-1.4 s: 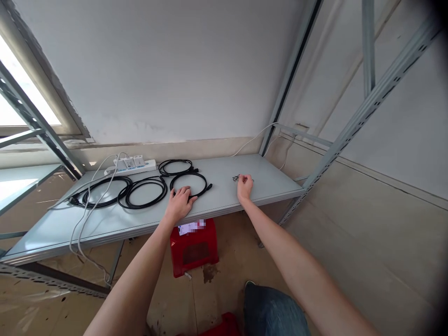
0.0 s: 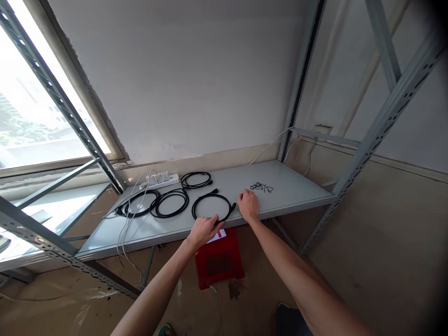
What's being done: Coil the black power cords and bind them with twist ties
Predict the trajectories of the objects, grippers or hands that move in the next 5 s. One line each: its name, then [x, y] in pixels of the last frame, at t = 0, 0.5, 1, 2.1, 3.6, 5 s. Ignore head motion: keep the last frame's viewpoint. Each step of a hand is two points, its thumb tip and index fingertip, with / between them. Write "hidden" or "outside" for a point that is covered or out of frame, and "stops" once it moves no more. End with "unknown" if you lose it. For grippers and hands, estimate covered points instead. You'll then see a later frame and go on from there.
coiled black power cord: [211, 208] [201, 190] [198, 200] hidden [204, 193] [202, 193]
left hand: [222, 222]/[216, 224] [201, 187]/[197, 198] [177, 187]/[179, 198] unknown
right hand: [243, 195]/[241, 196] [243, 195]/[240, 197] [242, 196]/[241, 198] [242, 196]/[240, 198] [211, 199]/[213, 201] [214, 198]/[211, 201]

